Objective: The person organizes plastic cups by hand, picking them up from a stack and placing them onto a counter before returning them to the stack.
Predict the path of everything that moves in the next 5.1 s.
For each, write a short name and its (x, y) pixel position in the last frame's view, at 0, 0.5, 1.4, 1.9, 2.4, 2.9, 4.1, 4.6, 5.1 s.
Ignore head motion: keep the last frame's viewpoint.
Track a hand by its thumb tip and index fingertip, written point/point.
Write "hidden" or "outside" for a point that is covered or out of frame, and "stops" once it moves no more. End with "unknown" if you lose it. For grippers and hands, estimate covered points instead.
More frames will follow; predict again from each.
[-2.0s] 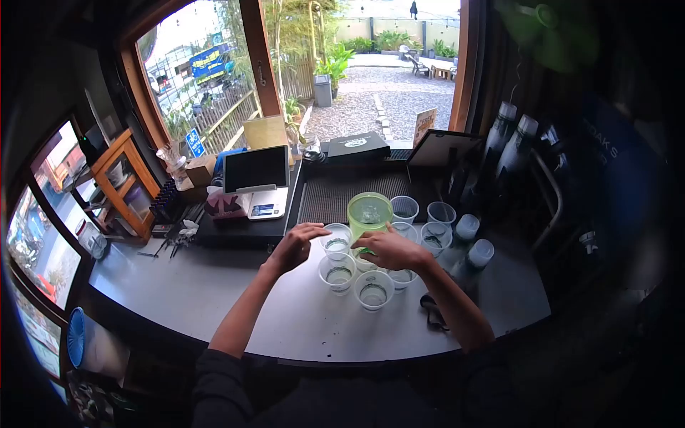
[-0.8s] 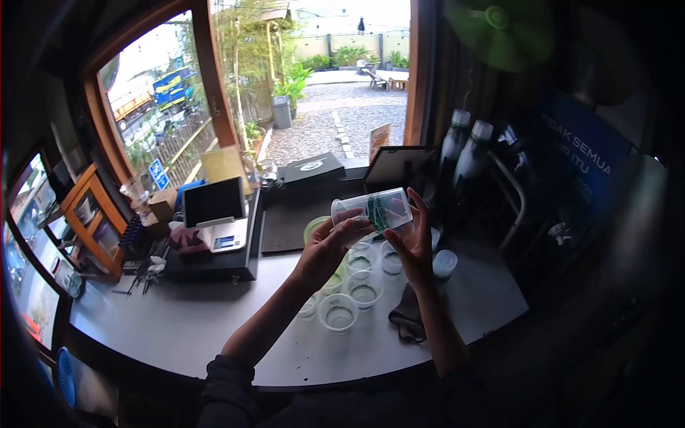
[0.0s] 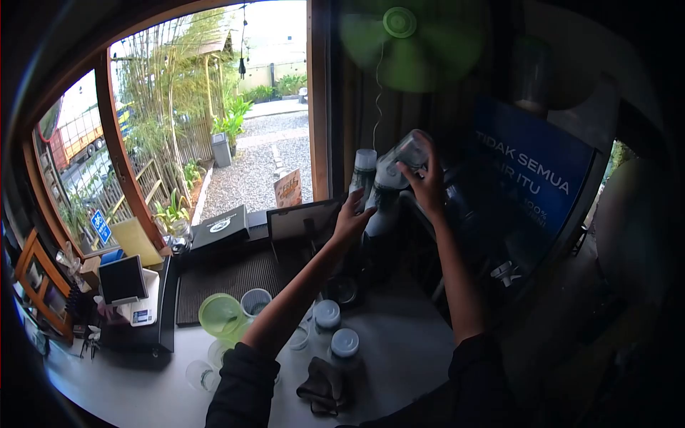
clear plastic cup with green logo: (402, 160) (387, 181) stops
clear plastic cup with green logo: (201, 376) (201, 376) (201, 376) (202, 374) (171, 359) (250, 341) (367, 146) (364, 156) (363, 161)
left hand: (376, 210)/(363, 187) (380, 227)/(366, 195) (230, 325)/(229, 302) (201, 391)/(199, 381) (154, 361)/(162, 358) (215, 369)/(211, 341) (353, 216)/(349, 192) (352, 201)/(350, 168) (352, 216)/(351, 187)
right hand: (399, 165)/(417, 136) (385, 193)/(385, 164) (241, 320)/(237, 298) (213, 386)/(206, 374) (187, 381)/(179, 354) (242, 362)/(265, 331) (363, 147)/(367, 126) (364, 149)/(366, 135) (367, 166)/(366, 163)

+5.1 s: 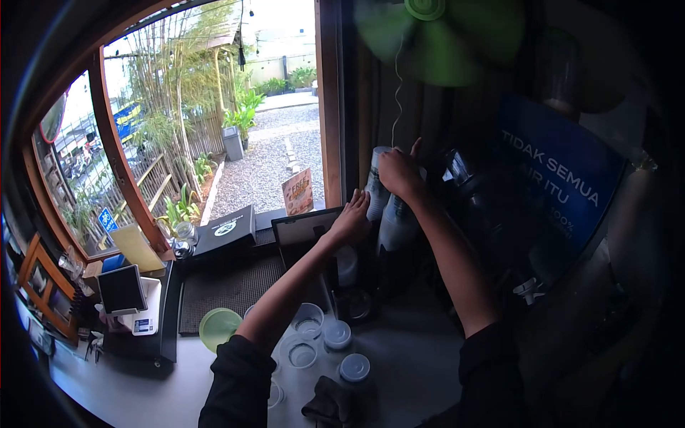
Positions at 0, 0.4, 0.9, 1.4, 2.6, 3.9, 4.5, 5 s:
clear plastic cup with green logo: (230, 373) (230, 373) (230, 373) (224, 376) (417, 325) (379, 162) stops
left hand: (368, 226)/(366, 192) (290, 280)/(269, 232) (213, 410)/(211, 383) (209, 389)/(209, 385) (325, 336)/(342, 302) (383, 186)/(369, 162) (346, 228)/(328, 193) (228, 381)/(228, 368)
right hand: (385, 170)/(384, 167) (348, 229)/(342, 196) (221, 391)/(205, 375) (237, 418)/(231, 406) (410, 363)/(461, 319) (383, 154)/(386, 156) (365, 189)/(361, 167) (252, 393)/(243, 381)

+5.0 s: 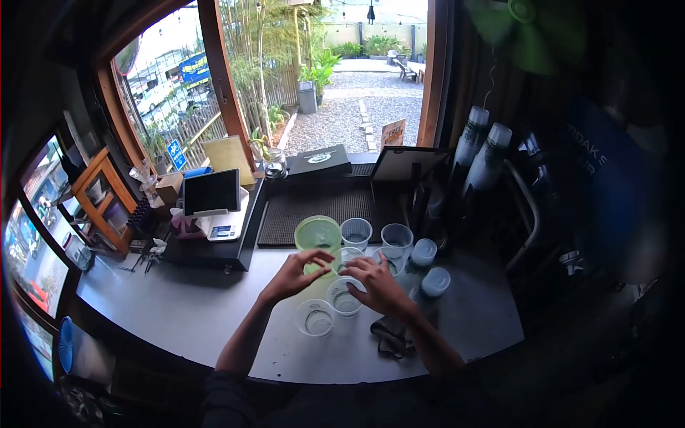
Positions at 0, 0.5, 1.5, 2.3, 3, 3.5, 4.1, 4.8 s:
clear plastic cup with green logo: (316, 318) (307, 304) (459, 246) (506, 94) (477, 116) stops
left hand: (329, 273)/(332, 261) (296, 311)/(297, 308) (422, 260)/(428, 245) (467, 125)/(469, 100) (467, 133)/(463, 121) (468, 144)/(461, 122) (348, 182)/(340, 168) (338, 280)/(348, 272)
right hand: (349, 288)/(342, 276) (334, 306)/(337, 293) (451, 269)/(504, 238) (505, 97)/(521, 77) (484, 109)/(485, 99) (481, 112)/(479, 103) (410, 205)/(398, 188) (353, 317)/(353, 305)

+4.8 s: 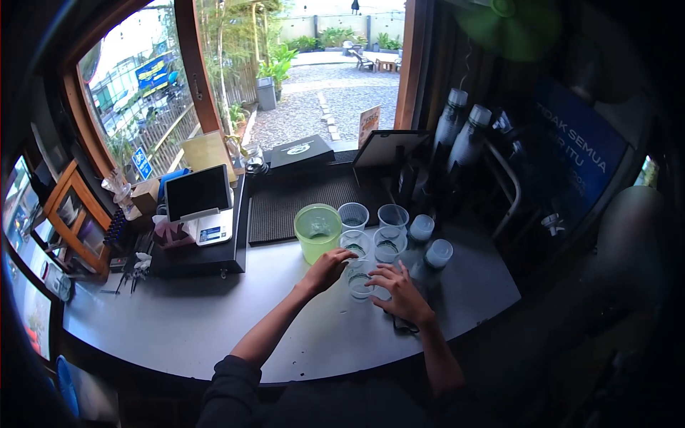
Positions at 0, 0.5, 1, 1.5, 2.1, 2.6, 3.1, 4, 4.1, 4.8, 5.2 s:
clear plastic cup with green logo: (355, 246) (353, 230) (395, 229) (519, 176) (491, 107) (475, 118) stops
clear plastic cup with green logo: (353, 217) (353, 217) (353, 217) (353, 217) (353, 217) (353, 217) (353, 217) (352, 217) (353, 214) (374, 205) (440, 195)
left hand: (347, 265)/(356, 255) (337, 239)/(339, 230) (381, 262)/(377, 246) (467, 185)/(464, 169) (472, 150)/(462, 121) (475, 149)/(456, 114) (461, 159)/(453, 124) (348, 240)/(350, 234) (352, 233)/(353, 230) (354, 200)/(343, 174) (426, 208)/(427, 192)
right hand: (372, 298)/(369, 286) (372, 300)/(373, 293) (408, 261)/(439, 222) (523, 178)/(546, 169) (493, 107)/(505, 95) (473, 120)/(480, 101) (480, 129)/(502, 108) (378, 243)/(378, 232) (377, 250)/(378, 238) (379, 228)/(402, 197) (446, 206)/(470, 185)

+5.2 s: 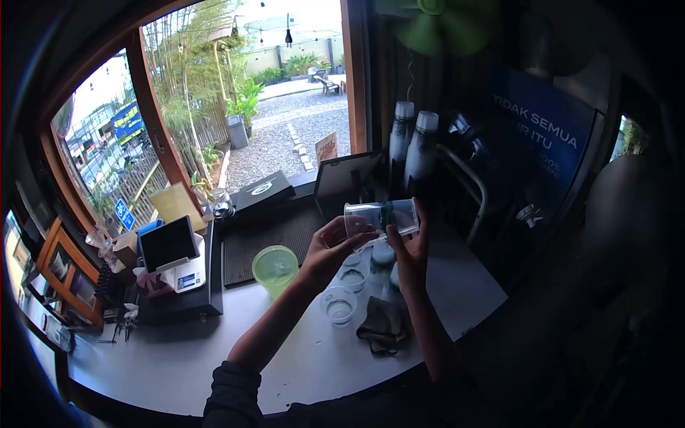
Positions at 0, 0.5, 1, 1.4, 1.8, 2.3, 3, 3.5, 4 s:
clear plastic cup with green logo: (381, 219) (481, 132) (417, 93) (404, 110) stops
clear plastic cup with green logo: (338, 306) (338, 306) (338, 306) (338, 306) (338, 306) (338, 306) (321, 304) (351, 291) (440, 257)
left hand: (362, 237)/(364, 219) (406, 145)/(395, 135) (406, 110)/(394, 87) (405, 124)/(396, 109) (402, 134)/(392, 121) (368, 169)/(356, 147) (324, 322)/(323, 317) (322, 303)/(337, 294) (381, 252)/(406, 250)
right hand: (387, 229)/(414, 202) (489, 138)/(507, 137) (424, 91)/(433, 78) (407, 104)/(403, 95) (408, 104)/(406, 102) (401, 139)/(394, 122) (343, 296)/(335, 283) (359, 307)/(379, 270) (446, 266)/(479, 245)

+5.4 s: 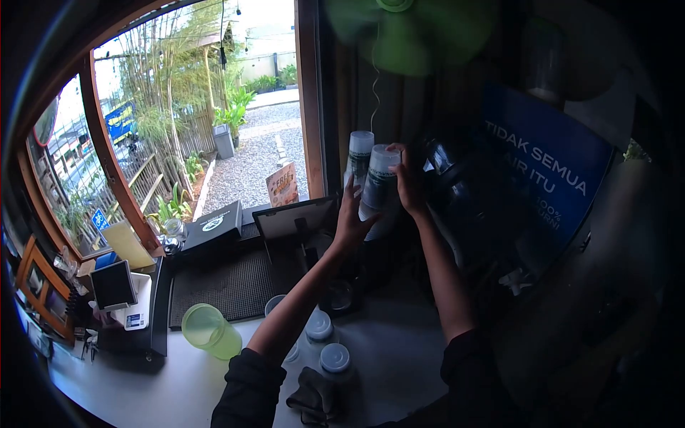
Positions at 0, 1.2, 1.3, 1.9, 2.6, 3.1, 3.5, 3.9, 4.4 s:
clear plastic cup with green logo: (282, 345) (282, 345) (282, 345) (272, 354) (348, 329) (432, 245) (354, 130) (360, 133) (358, 147)
left hand: (380, 215)/(356, 174) (314, 250)/(312, 217) (259, 279)/(262, 247) (249, 360)/(252, 352) (306, 352)/(322, 323) (365, 262)/(363, 236) (327, 168)/(315, 127) (355, 157)/(346, 134) (349, 176)/(339, 157)
right hand: (389, 165)/(392, 149) (362, 231)/(403, 194) (333, 271)/(347, 237) (264, 338)/(258, 327) (349, 352)/(406, 303) (420, 275)/(476, 235) (355, 145)/(354, 96) (364, 142)/(363, 110) (366, 143)/(359, 128)

